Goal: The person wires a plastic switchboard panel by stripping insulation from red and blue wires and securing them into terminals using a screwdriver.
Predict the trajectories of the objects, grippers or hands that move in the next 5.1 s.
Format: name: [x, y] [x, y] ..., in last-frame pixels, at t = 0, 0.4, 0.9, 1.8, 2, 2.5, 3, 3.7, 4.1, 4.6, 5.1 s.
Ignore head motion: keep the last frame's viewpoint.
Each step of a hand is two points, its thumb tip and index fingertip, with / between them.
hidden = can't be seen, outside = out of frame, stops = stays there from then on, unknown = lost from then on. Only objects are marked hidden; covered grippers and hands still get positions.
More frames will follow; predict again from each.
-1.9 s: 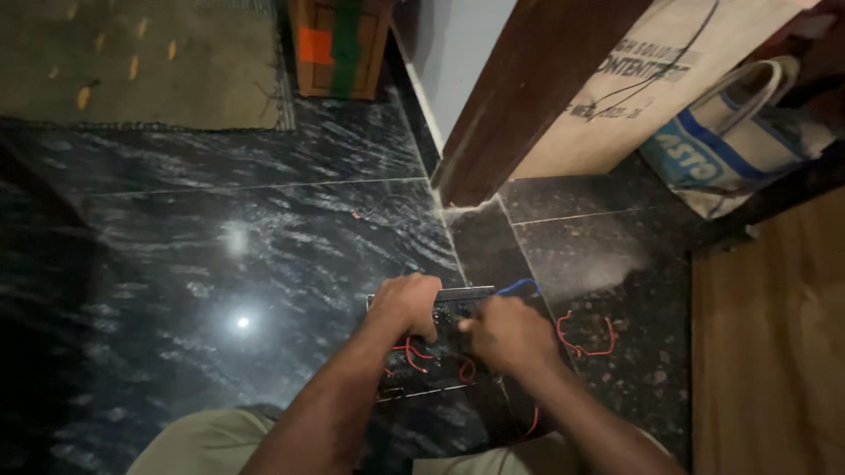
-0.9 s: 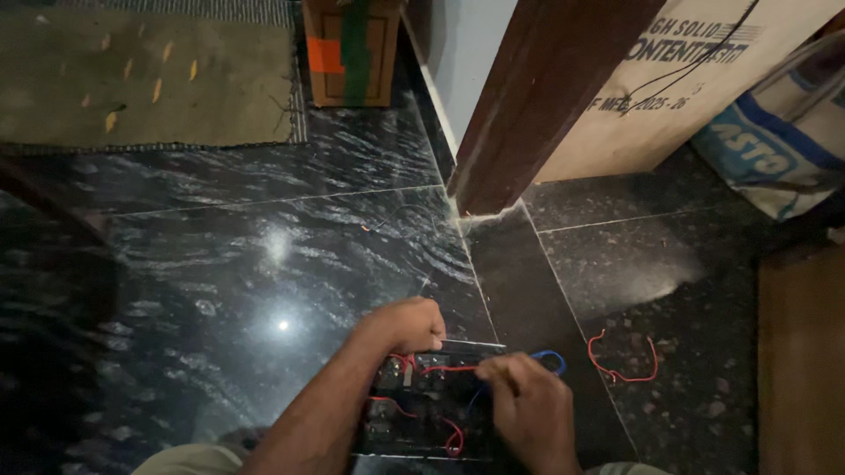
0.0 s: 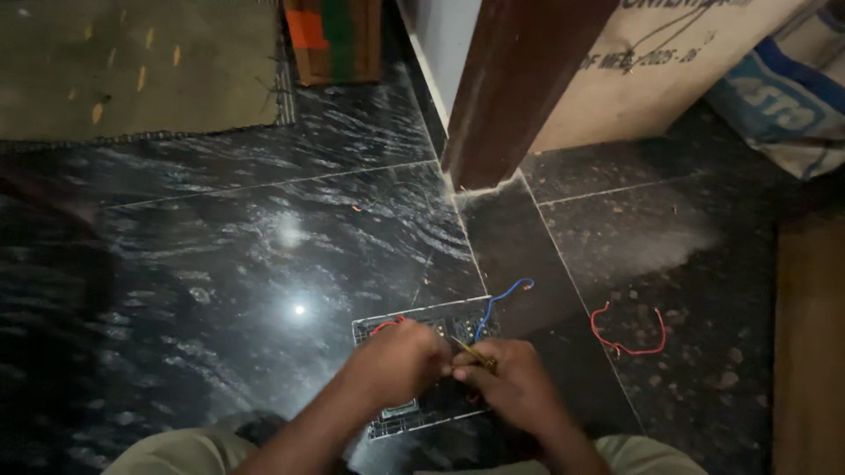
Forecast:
yellow screwdriver: [475, 355] [577, 328] [541, 380] [570, 311] [464, 358] [461, 358] [475, 346] [489, 336] [484, 340] [480, 329] [453, 353]
short red wire: [552, 443] [552, 443] [546, 440] [453, 379] [420, 358] [434, 361] [443, 335] [451, 334] [451, 338] [457, 347] [445, 333]
left hand: [444, 367]/[444, 368] [437, 348]/[430, 353] [457, 346]/[437, 344] [455, 358]/[451, 371] [427, 303]/[423, 312] [444, 321]/[443, 325] [437, 319]/[445, 325] [448, 319]/[451, 324] [447, 323]/[450, 333] [451, 344]/[456, 338] [441, 324]/[447, 324]
right hand: [459, 373]/[457, 369] [547, 344]/[553, 333] [551, 413]/[558, 406] [537, 309]/[538, 308] [444, 389]/[450, 352] [441, 370]/[440, 358] [450, 345]/[457, 330] [460, 343]/[454, 332] [459, 346]/[458, 341] [467, 347]/[465, 356] [456, 348]/[449, 326]

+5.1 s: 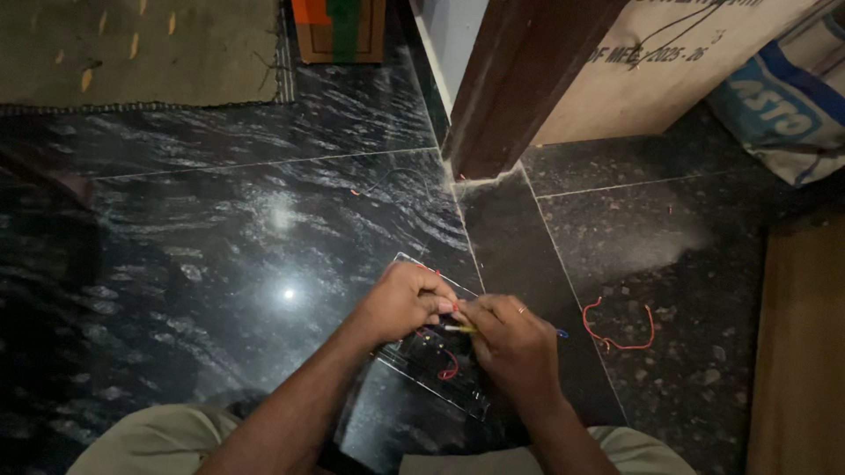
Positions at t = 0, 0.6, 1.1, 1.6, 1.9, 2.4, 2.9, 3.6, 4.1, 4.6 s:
black plastic switchboard panel: [437, 343] [424, 341] [424, 341] [424, 341] [424, 341] [424, 341] [424, 341] [424, 335] [430, 341] [422, 321]
yellow screwdriver: [462, 330] [490, 317] [475, 317] [478, 304] [469, 319] [511, 314] [473, 316] [513, 295] [488, 304] [482, 301]
short red wire: [456, 310] [452, 312] [455, 305] [419, 330] [413, 331] hidden hidden [420, 312] [420, 312] [428, 321]
left hand: [450, 303]/[455, 303] [447, 302]/[451, 301] [449, 302]/[451, 301] [446, 289]/[450, 289] [451, 290]/[454, 295] [457, 309]/[461, 305] [447, 303]/[449, 300] [422, 240]/[404, 243] [418, 258]/[400, 292] [424, 280]/[416, 262]
right hand: [466, 325]/[460, 303] [466, 315]/[464, 311] [465, 307]/[465, 307] [455, 322]/[477, 286] [472, 312]/[468, 290] [475, 314]/[473, 320] [465, 314]/[463, 294] [484, 310]/[478, 307] [487, 316]/[484, 292] [498, 298]/[504, 300]

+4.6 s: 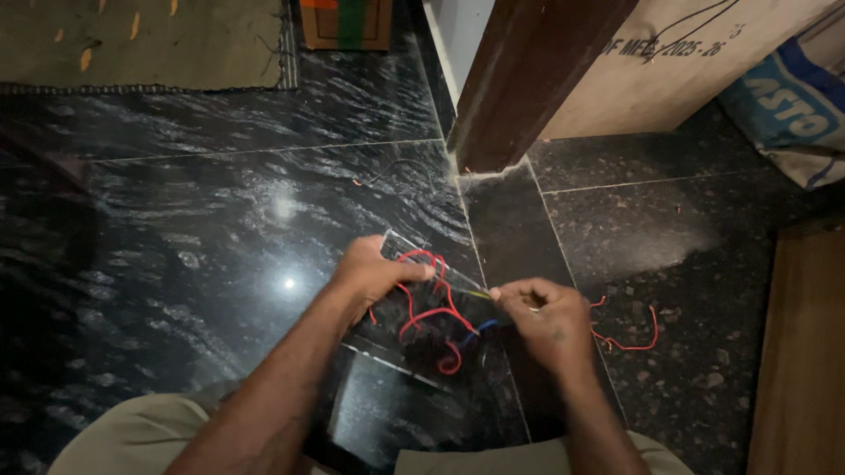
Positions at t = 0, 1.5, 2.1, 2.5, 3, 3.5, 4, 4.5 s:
black plastic switchboard panel: [425, 314] [439, 286] stops
yellow screwdriver: [486, 296] [508, 279] [488, 280] [501, 279] [499, 280] stops
short red wire: [430, 314] [454, 311] [450, 308] stops
left hand: [428, 272]/[420, 254] [449, 258]/[419, 233] [442, 256]/[427, 236] stops
right hand: [503, 292]/[509, 295] [489, 277]/[497, 269] [504, 277]/[511, 295] [483, 284]/[497, 272] [486, 283]/[502, 269] [492, 284]/[504, 283] [492, 283]/[501, 276] [495, 282]/[506, 273]

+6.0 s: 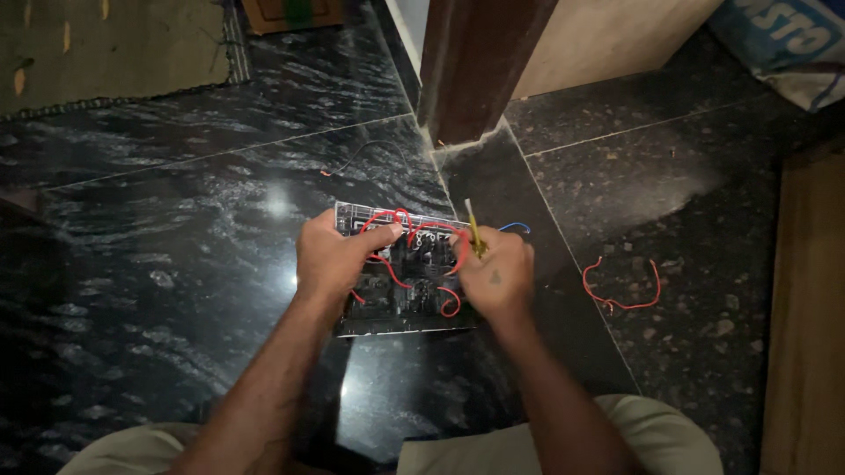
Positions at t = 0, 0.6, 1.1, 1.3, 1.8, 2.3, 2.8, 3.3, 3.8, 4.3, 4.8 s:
black plastic switchboard panel: [409, 272] [411, 273] [410, 277] [413, 280] [417, 280] [416, 282] [417, 283] [412, 289] [398, 293] stops
yellow screwdriver: [474, 231] [477, 226] [468, 225] [465, 236] [466, 237] [457, 237] [458, 237] [448, 241] [438, 249] stops
short red wire: [459, 263] [456, 256] [453, 257] [448, 263] [468, 264] [459, 266] [462, 261] [444, 267] stops
left hand: [394, 231]/[386, 221] [394, 230]/[383, 219] [398, 234]/[383, 222] [399, 235]/[385, 224] [402, 236]/[390, 223] [404, 239]/[391, 229] [409, 243]/[397, 231] [410, 255]/[348, 204] [411, 269]/[347, 220] [413, 267]/[352, 219] [416, 263]/[357, 226]
right hand: [458, 238]/[466, 244] [444, 236]/[445, 235] [446, 237]/[444, 233] [450, 244]/[454, 235] [456, 251]/[461, 243] [455, 253]/[458, 246] [449, 253]/[453, 246] [441, 253]/[447, 250] [427, 261]/[432, 253] stops

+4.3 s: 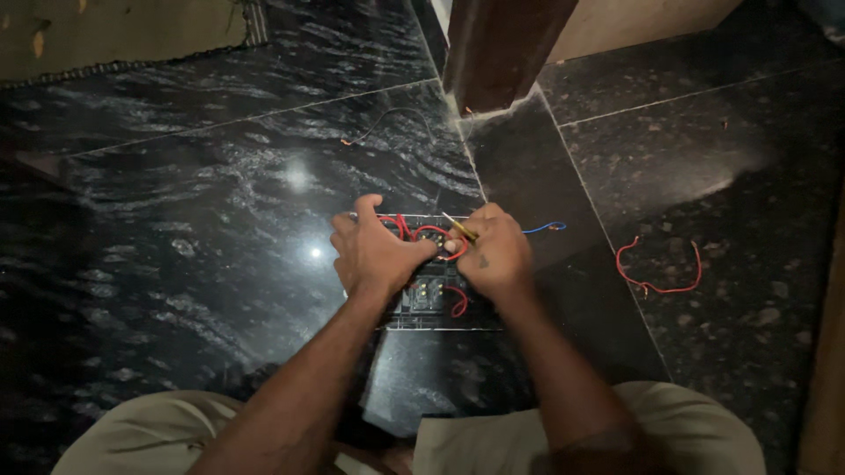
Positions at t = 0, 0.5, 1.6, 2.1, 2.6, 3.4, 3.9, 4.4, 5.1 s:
yellow screwdriver: [461, 227] [463, 227] [470, 228] [500, 240] [500, 239] [485, 232] [464, 224] [465, 222] [469, 230]
left hand: [433, 248]/[371, 196] [437, 244]/[376, 203] [441, 244]/[384, 195] [442, 242]/[384, 191] [444, 246]/[388, 191] [448, 240]/[386, 189] [452, 230]/[390, 186] [448, 232]/[388, 183] [458, 232]/[396, 187]
right hand: [450, 242]/[455, 236] [452, 240]/[456, 234] [461, 244]/[460, 235] [501, 248]/[513, 242] [483, 246]/[490, 232] [472, 235]/[483, 230] [455, 225]/[484, 206] [458, 245]/[478, 215] [460, 230]/[487, 209]

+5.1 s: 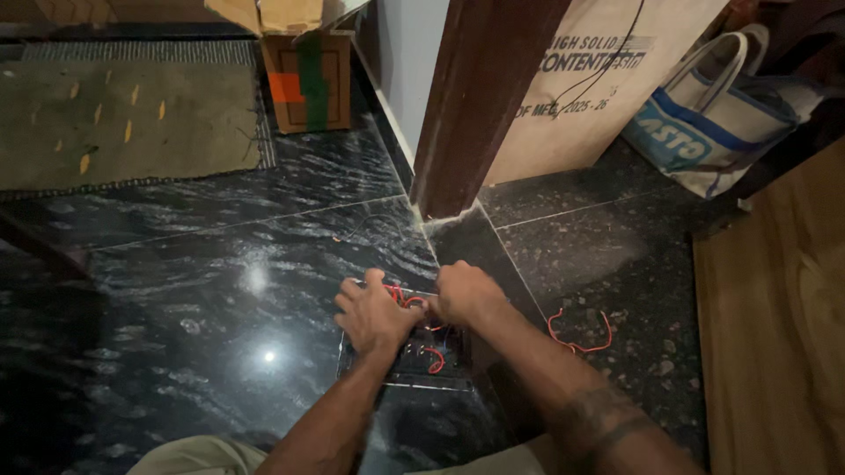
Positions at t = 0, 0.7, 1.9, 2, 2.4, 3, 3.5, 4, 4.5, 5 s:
short red wire: [436, 329] [435, 333] hidden hidden [440, 340] [443, 340] [446, 339] [438, 342] stops
left hand: [426, 308]/[377, 275] [423, 313]/[378, 274] [413, 301]/[379, 267] [415, 303]/[379, 269] [421, 313]/[378, 270] [425, 311]/[379, 272] [424, 308]/[382, 272] [421, 308]/[378, 271] [420, 302]/[376, 257] [426, 305]/[373, 265]
right hand: [428, 306]/[447, 291] [430, 317]/[438, 290] [431, 311]/[435, 310] [430, 313]/[431, 306] [431, 316]/[441, 298] [426, 312]/[445, 297] [435, 311]/[440, 306] [440, 316]/[443, 304] [431, 308]/[445, 296] [439, 318]/[441, 320]

